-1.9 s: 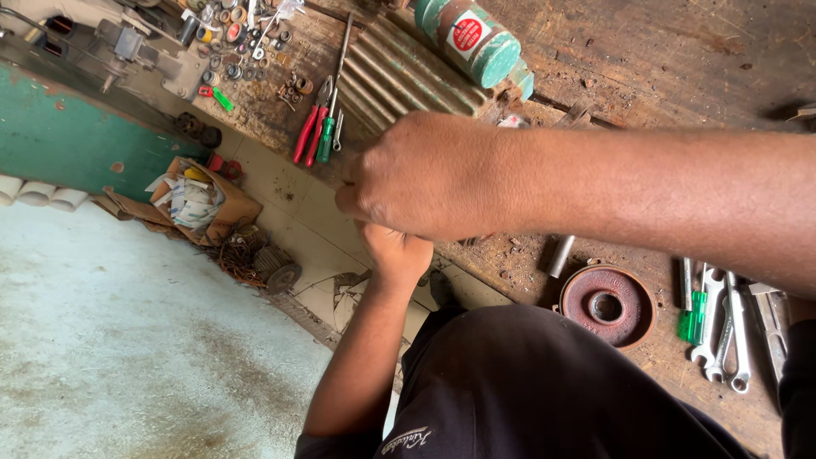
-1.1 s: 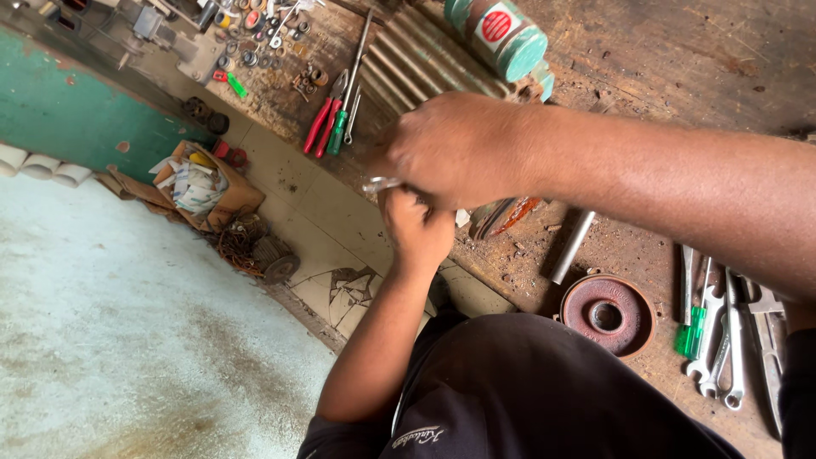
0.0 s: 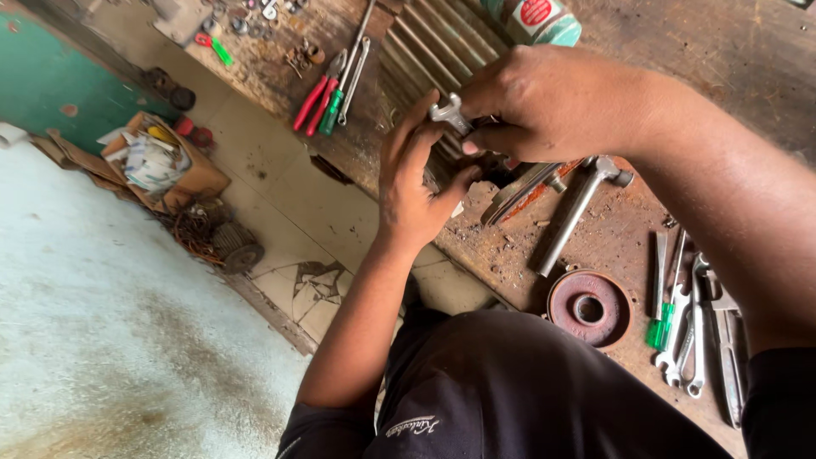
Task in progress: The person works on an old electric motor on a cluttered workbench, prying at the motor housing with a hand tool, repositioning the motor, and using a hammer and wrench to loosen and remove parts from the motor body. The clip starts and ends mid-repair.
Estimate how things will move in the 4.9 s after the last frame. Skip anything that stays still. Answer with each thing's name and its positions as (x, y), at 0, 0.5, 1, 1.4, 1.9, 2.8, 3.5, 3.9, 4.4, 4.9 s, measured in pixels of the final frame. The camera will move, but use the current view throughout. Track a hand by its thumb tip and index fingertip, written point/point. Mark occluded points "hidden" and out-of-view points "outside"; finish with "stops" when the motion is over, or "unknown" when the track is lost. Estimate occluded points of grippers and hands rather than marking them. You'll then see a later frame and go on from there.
small silver open-ended wrench: (453, 117) (440, 158) (435, 155) (428, 158) (437, 160) (434, 164) (429, 166) hidden hidden hidden
ball-peen hammer with metal handle: (575, 212) (575, 212) (575, 212) (575, 212) (575, 212) (592, 210) (658, 84) (295, 190) (307, 195) (323, 188)
left hand: (473, 167)/(447, 118) (477, 158)/(450, 115) (449, 173)/(420, 132) (439, 152)/(430, 145) (460, 160)/(451, 146) (473, 157)/(467, 145) (473, 159)/(467, 148) (474, 151)/(467, 134) stops
right hand: (474, 149)/(500, 132) (460, 175)/(452, 153) (463, 170)/(454, 152) (459, 166)/(455, 152) (605, 64)/(618, 55) (577, 186)/(593, 182) (636, 133)/(651, 73) (450, 148)/(421, 100) (443, 192)/(416, 156) (453, 178)/(429, 144)

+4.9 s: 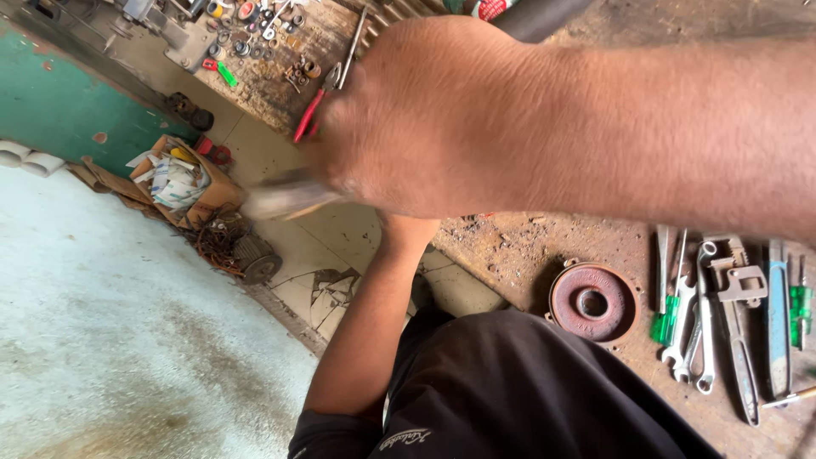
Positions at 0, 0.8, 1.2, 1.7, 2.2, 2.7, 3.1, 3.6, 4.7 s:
small silver open-ended wrench: hidden hidden hidden (409, 178) (404, 186) (407, 200) (423, 209) (430, 224) (434, 232)
ball-peen hammer with metal handle: (296, 195) (428, 37) (463, 43) (619, 120) (617, 280) (514, 369) (410, 368) (391, 354) (385, 382)
left hand: (452, 147)/(446, 130) (456, 154)/(450, 135) (457, 157)/(452, 137) (445, 169)/(435, 145) (430, 176)/(447, 154) (427, 178)/(448, 189) (442, 179)/(452, 183) (448, 190)/(459, 196) (452, 199)/(458, 202)
right hand: (415, 178)/(390, 148) (391, 207)/(375, 183) (383, 210)/(371, 185) (612, 149)/(627, 114) (621, 301)/(627, 283) (469, 368)/(493, 359) (375, 342)/(398, 350) (342, 305)/(350, 317) (335, 306)/(351, 327)

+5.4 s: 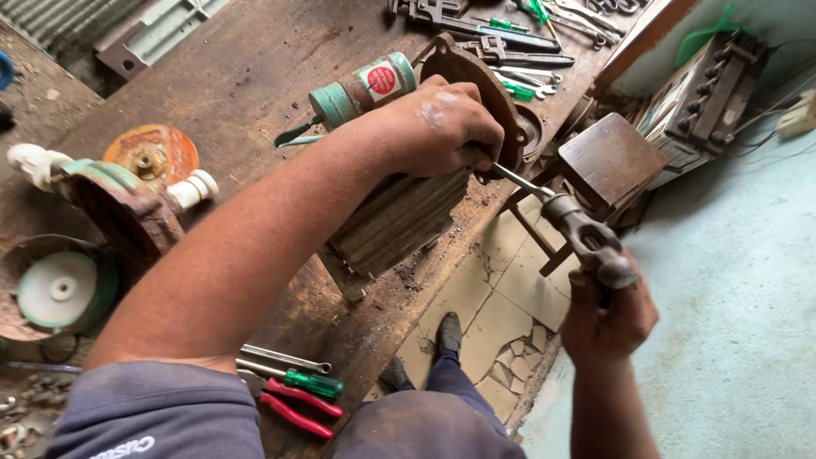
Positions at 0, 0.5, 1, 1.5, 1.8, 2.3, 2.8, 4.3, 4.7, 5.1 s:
small silver open-ended wrench: (518, 180) (509, 178) (495, 187) (486, 206) (476, 206) (487, 203) (522, 185) (527, 175) (529, 177) (534, 182)
ball-peen hammer with metal handle: (593, 249) (616, 230) (551, 147) (512, 142) (520, 134) (567, 137) (655, 158) (623, 115) (605, 130) (633, 96)
left hand: (485, 173)/(484, 168) (479, 186)/(503, 150) (513, 164)/(467, 173) (470, 173)/(463, 186) (464, 174)/(453, 183) (471, 195)/(479, 168) (491, 183)/(500, 155) (505, 165)/(495, 157) (512, 165)/(505, 159) (513, 165)/(507, 160)
right hand: (583, 275)/(599, 263) (616, 255)/(611, 243) (562, 162)/(552, 144) (521, 153)/(514, 144) (531, 146)/(521, 133) (577, 158)/(569, 138) (676, 195)/(670, 139) (636, 141)/(604, 88) (637, 140)/(605, 90) (653, 119)/(638, 62)

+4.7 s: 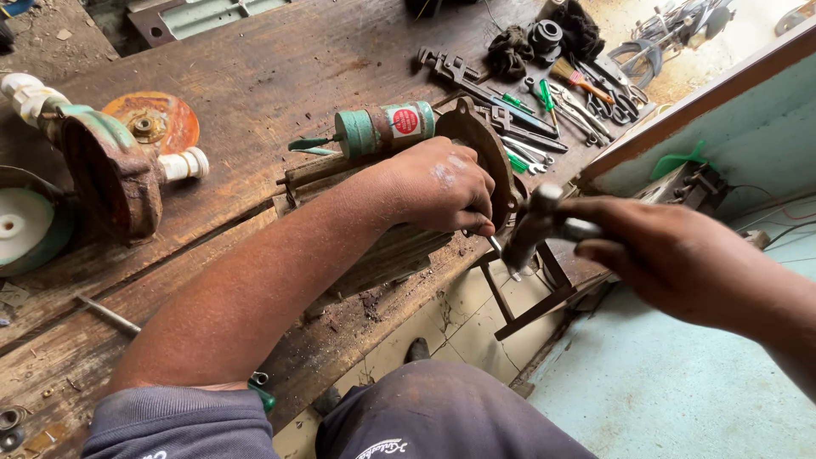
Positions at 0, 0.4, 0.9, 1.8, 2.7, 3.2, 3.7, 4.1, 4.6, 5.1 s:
small silver open-ended wrench: (498, 249) (502, 254) (502, 255) (501, 257) (490, 265) (489, 264) (486, 266) stops
ball-peen hammer with metal handle: (571, 227) (600, 205) (590, 219) (572, 245) (590, 254) (582, 263) (597, 305) (565, 328) (560, 398) (547, 398)
left hand: (486, 234)/(481, 226) (487, 234)/(483, 228) (483, 233)/(482, 229) (480, 237)/(481, 232) (471, 241)/(475, 234) (469, 241)/(469, 234) (469, 246)/(486, 230) (477, 249)/(493, 212) (473, 258)/(488, 224) (472, 260)/(486, 224)
right hand: (596, 243)/(578, 192) (613, 229)/(609, 178) (603, 248)/(590, 216) (603, 284)/(586, 242) (603, 287)/(605, 259) (591, 288)/(593, 232) (608, 328)/(619, 278) (585, 352)/(588, 312) (589, 392)/(571, 371) (586, 389)/(583, 371)

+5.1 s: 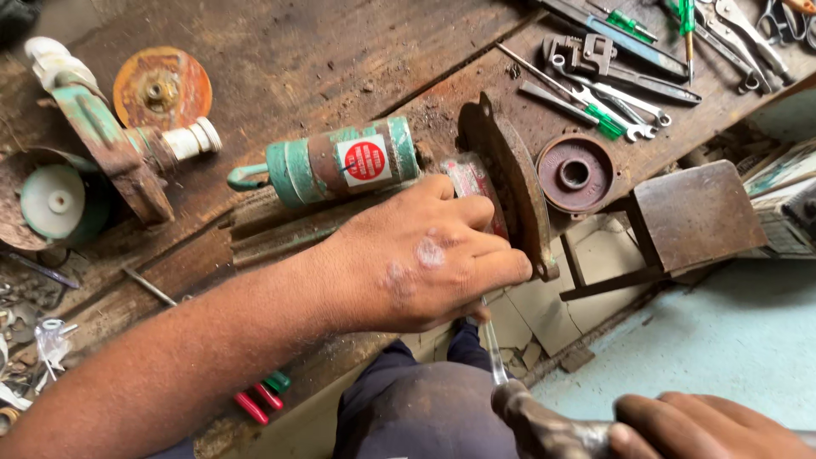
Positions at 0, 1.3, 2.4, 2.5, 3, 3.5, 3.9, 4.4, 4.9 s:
small silver open-ended wrench: (492, 340) (487, 335) (472, 304) (471, 300) (464, 282) (445, 270) (433, 262) (415, 255) (460, 264)
ball-peen hammer with metal handle: (587, 433) (592, 437) (565, 365) (569, 365) (535, 329) (562, 275) (518, 160) (493, 152) (511, 174)
ribbed electric motor with green capacitor: (370, 210) (370, 210) (370, 210) (370, 210) (370, 210) (370, 210) (370, 210) (370, 210) (372, 238)
left hand: (483, 324)/(512, 275) (475, 313)/(498, 282) (454, 279)/(461, 281) (448, 278)/(454, 278) (445, 274)/(469, 264) (472, 282)/(476, 256) (456, 284)/(434, 299) (440, 272)/(430, 291) (488, 287)/(477, 302)
right hand: (639, 443)/(643, 413) (598, 454)/(587, 415) (546, 374)/(547, 351) (542, 364)/(558, 346) (516, 334)/(529, 320) (545, 251)/(557, 221) (494, 137)/(502, 110) (467, 155)/(471, 131) (505, 272)/(506, 253)

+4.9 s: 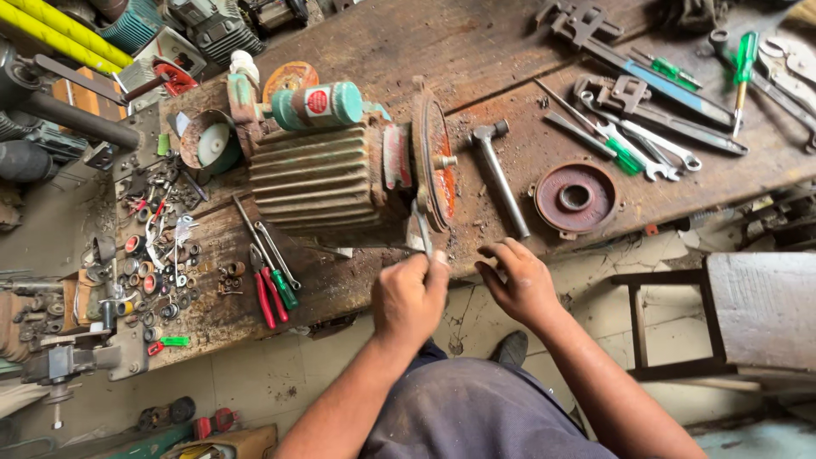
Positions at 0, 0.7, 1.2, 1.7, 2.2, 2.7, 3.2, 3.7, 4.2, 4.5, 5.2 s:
small silver open-ended wrench: (423, 232) (418, 303) (423, 150) (425, 164) (419, 194) (424, 228) (437, 251) (436, 246) (458, 251) (471, 239) (472, 236)
ribbed electric motor with green capacitor: (342, 176) (330, 182) (319, 170) (328, 167) (331, 170) (334, 171) (330, 168) stops
left hand: (439, 256)/(433, 271) (419, 316)/(400, 304) (343, 176)/(329, 154) (358, 194)/(342, 159) (364, 195)/(344, 160) (368, 195)/(346, 160) (362, 195)/(340, 159) stops
right hand: (478, 265)/(482, 247) (424, 305)/(414, 279) (407, 165)/(410, 164) (405, 174)/(414, 171) (400, 185)/(405, 186) (428, 222)/(428, 216) (435, 266)/(438, 252) (440, 264)/(439, 252) (446, 278)/(456, 291) (454, 249)/(462, 241) (463, 251)/(464, 248)

